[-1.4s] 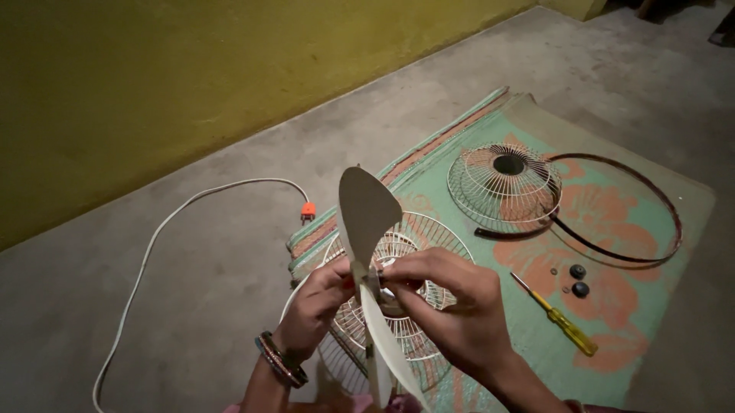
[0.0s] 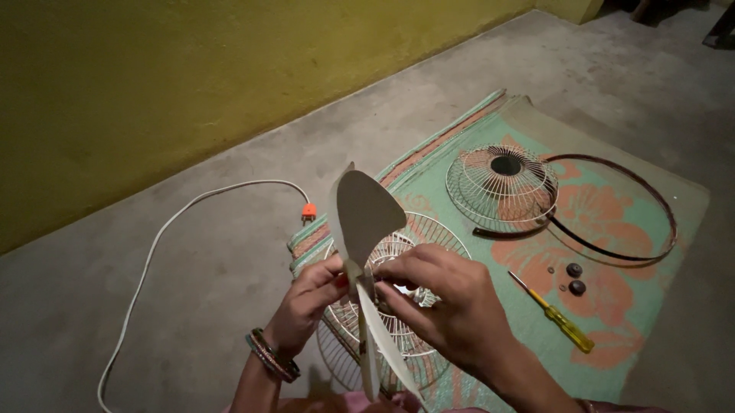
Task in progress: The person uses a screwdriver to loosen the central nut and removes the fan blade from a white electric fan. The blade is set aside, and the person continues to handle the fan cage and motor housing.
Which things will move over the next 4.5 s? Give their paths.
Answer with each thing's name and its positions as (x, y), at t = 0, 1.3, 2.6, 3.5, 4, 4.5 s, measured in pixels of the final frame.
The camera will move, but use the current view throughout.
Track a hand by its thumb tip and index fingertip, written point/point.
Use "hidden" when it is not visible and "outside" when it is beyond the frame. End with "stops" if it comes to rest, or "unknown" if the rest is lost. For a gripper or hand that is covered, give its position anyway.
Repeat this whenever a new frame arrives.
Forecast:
left hand: (342, 279)/(363, 281) (342, 273)/(366, 270) (346, 272)/(365, 271) (346, 268)/(371, 269) (346, 264)/(368, 263) (343, 268)/(363, 267)
right hand: (382, 289)/(380, 271) (392, 283)/(383, 263) (387, 286)/(382, 265) (392, 283)/(379, 260) (384, 275)/(382, 253) (380, 287)/(385, 268)

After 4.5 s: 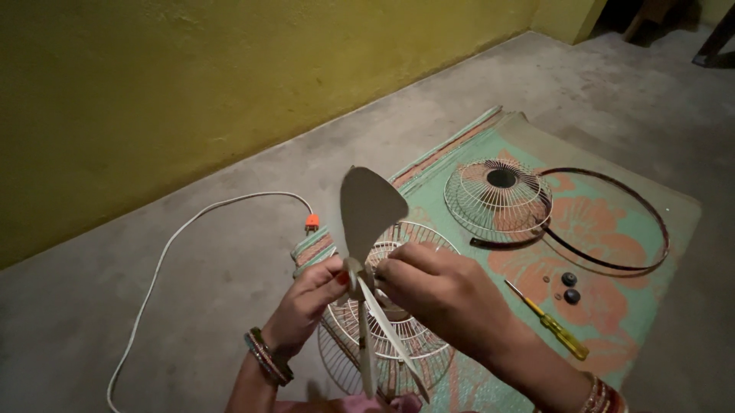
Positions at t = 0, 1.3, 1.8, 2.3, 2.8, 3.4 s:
off-white fan blade: (361, 276) (363, 269) (366, 274) (367, 279) (353, 268) (349, 263)
left hand: (345, 276)/(365, 275) (349, 272)/(371, 269) (349, 272)/(363, 277) (348, 278)/(364, 273) (341, 275)/(355, 262) (343, 272)/(350, 248)
right hand: (380, 292)/(385, 274) (404, 264)/(389, 243) (402, 278)/(389, 263) (396, 283)/(389, 272) (383, 276)/(374, 255) (379, 270)/(373, 257)

